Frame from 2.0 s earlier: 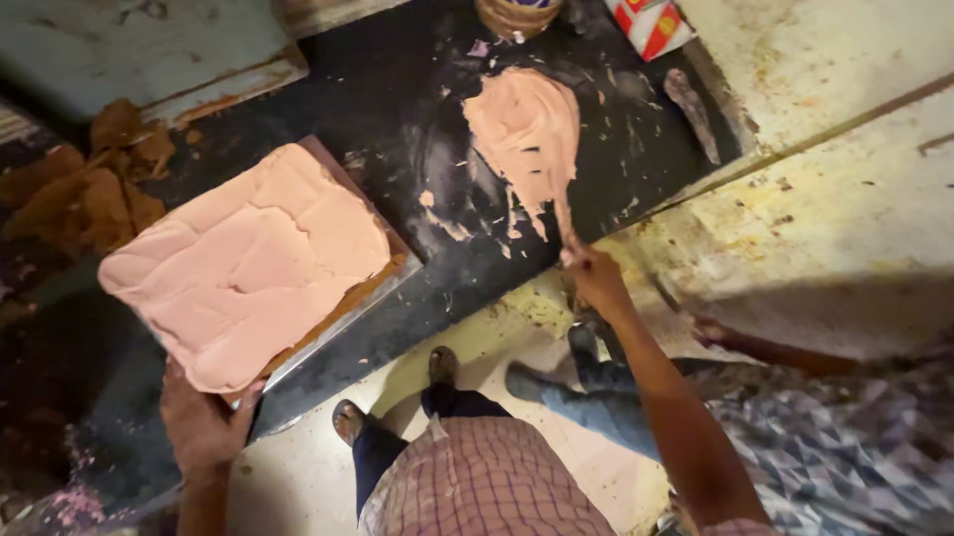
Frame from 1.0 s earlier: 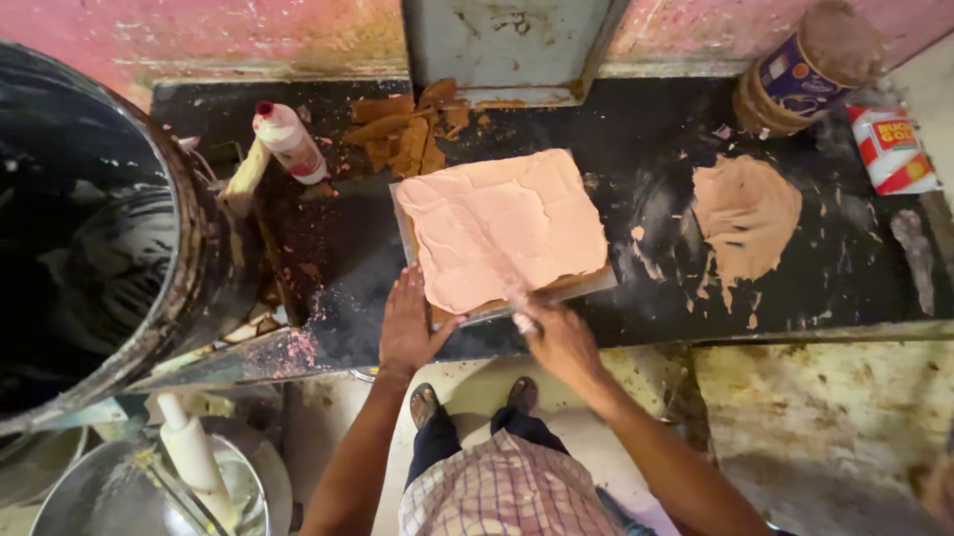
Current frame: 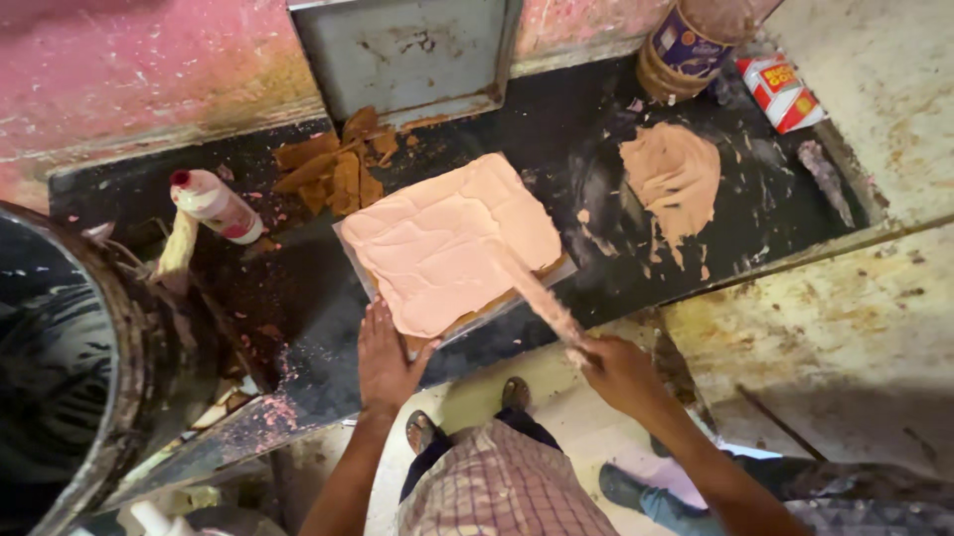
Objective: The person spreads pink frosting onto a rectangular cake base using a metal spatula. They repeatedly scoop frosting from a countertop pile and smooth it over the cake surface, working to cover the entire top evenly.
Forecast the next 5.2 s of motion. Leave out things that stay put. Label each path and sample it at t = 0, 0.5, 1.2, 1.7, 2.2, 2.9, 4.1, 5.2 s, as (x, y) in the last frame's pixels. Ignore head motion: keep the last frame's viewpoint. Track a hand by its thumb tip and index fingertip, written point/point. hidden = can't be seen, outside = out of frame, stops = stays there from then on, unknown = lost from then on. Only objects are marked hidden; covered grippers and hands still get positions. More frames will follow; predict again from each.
long metal spatula with black handle: (549, 310) (606, 201) (646, 239) (611, 216) (675, 234) (563, 235) (654, 253) (667, 269)
left hand: (438, 341)/(380, 301) (584, 337)/(562, 302) (580, 344)/(574, 350) (583, 310)/(580, 326) (618, 327)/(607, 336) (543, 325)/(535, 333) (329, 228)/(325, 238) (397, 347)/(390, 348)
right hand: (577, 350)/(569, 320) (602, 268)/(592, 257) (792, 146)/(802, 134) (684, 228)/(685, 217) (671, 240)/(662, 234) (713, 221)/(712, 218) (651, 256)/(643, 257) (653, 258)/(645, 252)

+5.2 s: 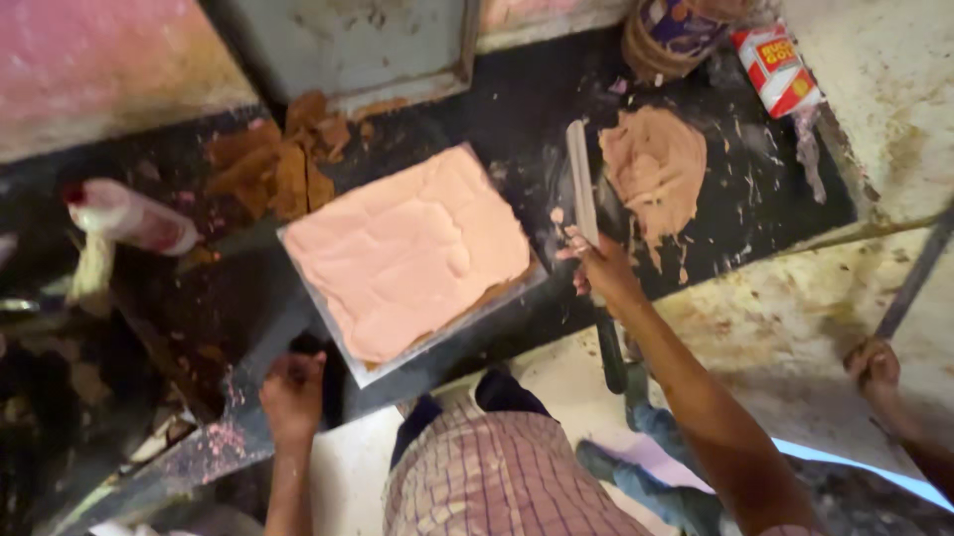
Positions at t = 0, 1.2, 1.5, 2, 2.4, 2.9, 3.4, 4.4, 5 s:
long metal spatula with black handle: (592, 246) (658, 227) (621, 256) (363, 217) (244, 212) (198, 171) (333, 271) (402, 176) (384, 199)
left hand: (313, 354)/(306, 356) (366, 362)/(308, 344) (363, 362)/(301, 341) (353, 361)/(283, 333) (348, 362)/(276, 334) (347, 360)/(274, 332) outside outside outside
right hand: (576, 236)/(570, 228) (668, 255)/(657, 221) (635, 267)/(626, 273) (381, 247)/(353, 247) (254, 254)/(245, 238) (218, 225)/(204, 206) (344, 299)/(328, 301) (424, 192)/(424, 200) (397, 210)/(393, 212)

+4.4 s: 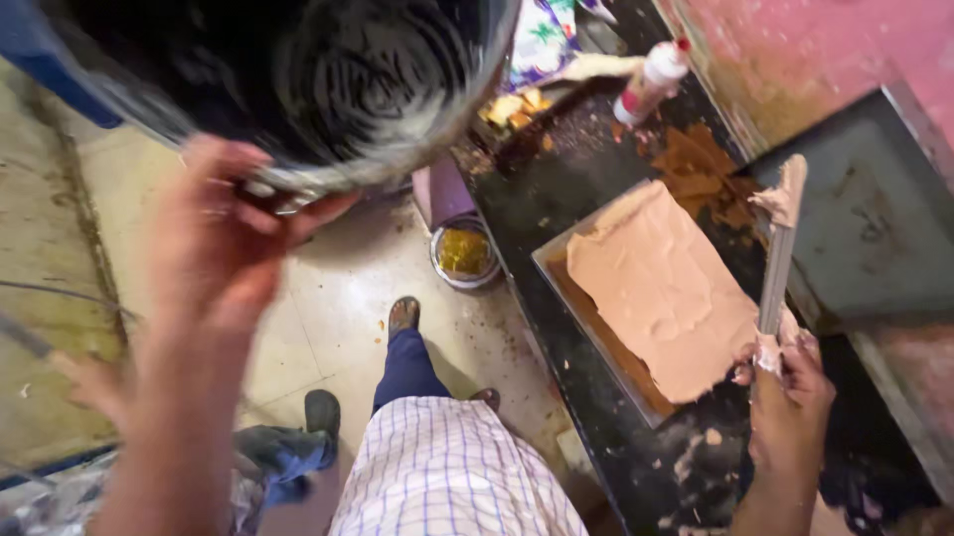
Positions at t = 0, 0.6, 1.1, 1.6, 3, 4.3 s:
long metal spatula with black handle: (769, 328) (740, 312) (702, 332) (747, 532) (748, 427) (783, 217)
large black bucket: (306, 74) (303, 304) (285, 303) hidden (327, 242) (327, 242)
left hand: (239, 167)/(236, 185) (293, 336)/(291, 340) (270, 309)/(284, 310) (497, 267)/(508, 245) (560, 300)/(584, 273) (571, 291)/(589, 267)
right hand: (754, 350)/(745, 350) (732, 325)/(724, 321) (697, 348)/(690, 345) outside/(753, 524) (734, 450)/(729, 416) (732, 223)/(737, 229)

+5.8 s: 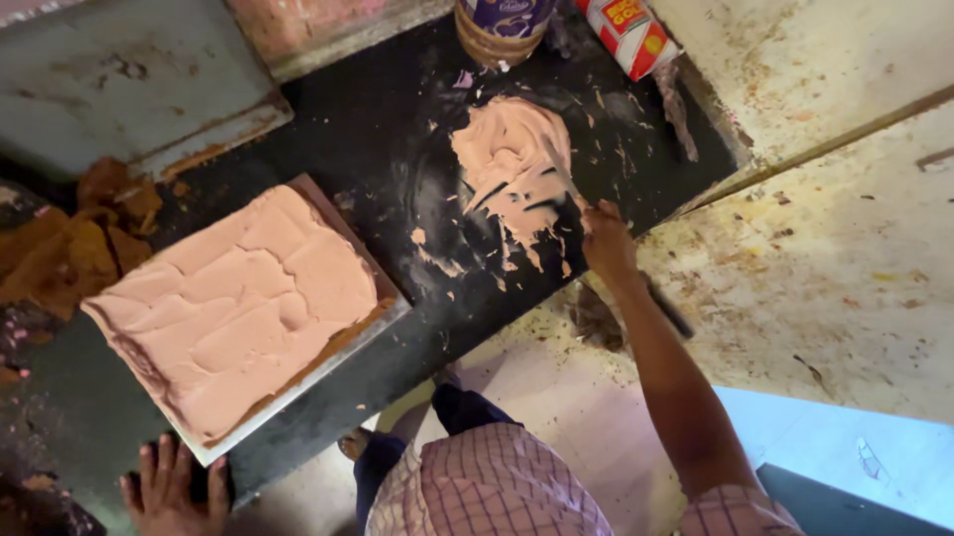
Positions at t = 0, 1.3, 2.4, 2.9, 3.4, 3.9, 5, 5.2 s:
long metal spatula with black handle: (589, 216) (140, 425) (114, 428) (317, 338) (474, 267) (446, 310) (412, 220) (472, 280)
rectangular pink-frosted cake on silver board: (238, 310) (238, 310) (238, 310) (238, 310) (238, 310) (276, 307) (284, 329) (285, 309)
left hand: (225, 463)/(188, 446) (178, 483)/(141, 460) (186, 485)/(146, 464) (206, 474)/(165, 461) (153, 468)/(136, 445) (139, 411)/(180, 393) (135, 500)/(204, 488) (88, 405)/(153, 373)
right hand: (595, 234)/(586, 211) (145, 479)/(149, 462) (146, 490)/(150, 467) (341, 369)/(343, 348) (477, 278)/(455, 250) (435, 295)/(426, 294) (394, 212)/(388, 216) (462, 268)/(451, 265)

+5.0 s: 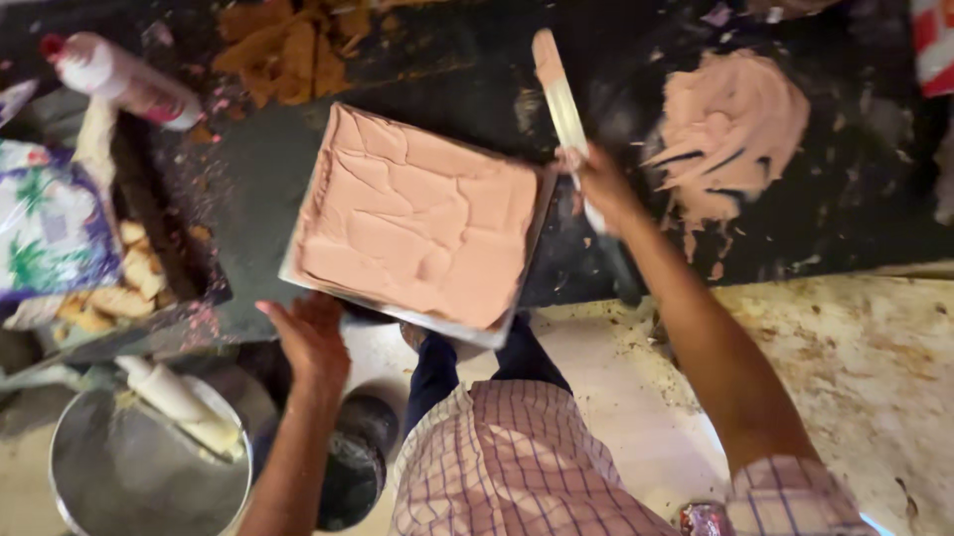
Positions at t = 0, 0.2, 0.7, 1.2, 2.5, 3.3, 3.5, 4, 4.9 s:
long metal spatula with black handle: (581, 167) (613, 255) (750, 242) (682, 297) (377, 110) (441, 206) (490, 266) (776, 232) (470, 181)
rectangular pink-frosted cake on silver board: (417, 219) (431, 204) (448, 174) stops
left hand: (257, 307)/(304, 320) (248, 212)/(298, 207) (351, 226)/(348, 200) (360, 298)/(323, 250) (387, 321)/(359, 257) (394, 314)/(366, 255) (388, 312)/(360, 251) (379, 292)/(359, 253) (369, 299)/(351, 258)
right hand: (569, 152)/(558, 152) (611, 240)/(597, 230) (741, 268)/(749, 238) (685, 301)/(670, 279) (356, 167)/(370, 153) (401, 249)/(407, 238) (470, 286)/(438, 256) (764, 254)/(773, 221) (421, 230)/(414, 224)

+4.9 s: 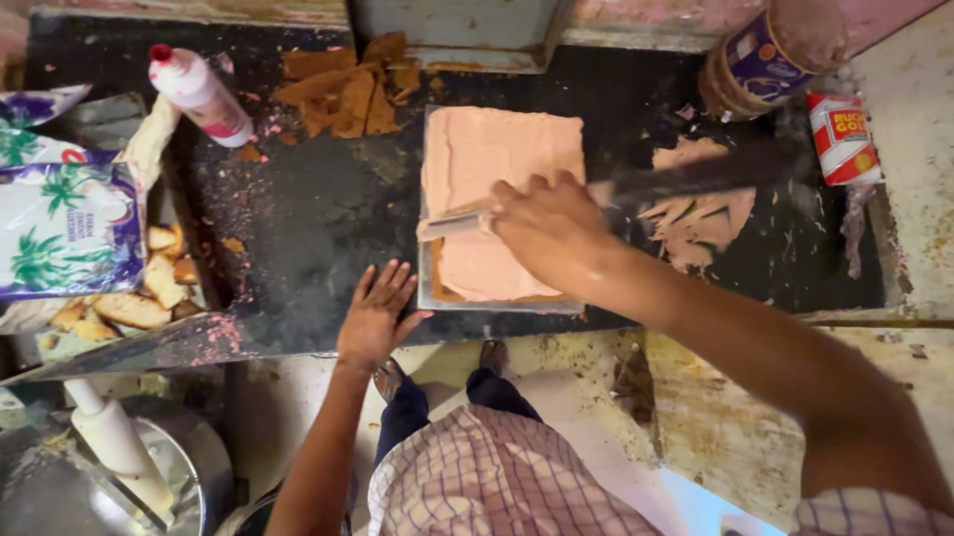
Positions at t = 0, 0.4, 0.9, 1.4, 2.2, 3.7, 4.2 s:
long metal spatula with black handle: (574, 199) (500, 195) (501, 101) (625, 272) (740, 314) (525, 208) (692, 306)
left hand: (429, 316)/(412, 278) (431, 313)/(415, 275) (434, 309)/(418, 272) (439, 306)/(430, 270) (435, 298)/(426, 257) (440, 306)/(428, 269) (433, 310)/(423, 273)
right hand: (527, 239)/(515, 236) (476, 238)/(483, 234) (475, 148)/(482, 146) (616, 294)/(606, 259) (730, 307)/(721, 286) (491, 240)/(498, 236) (689, 325)/(686, 288)

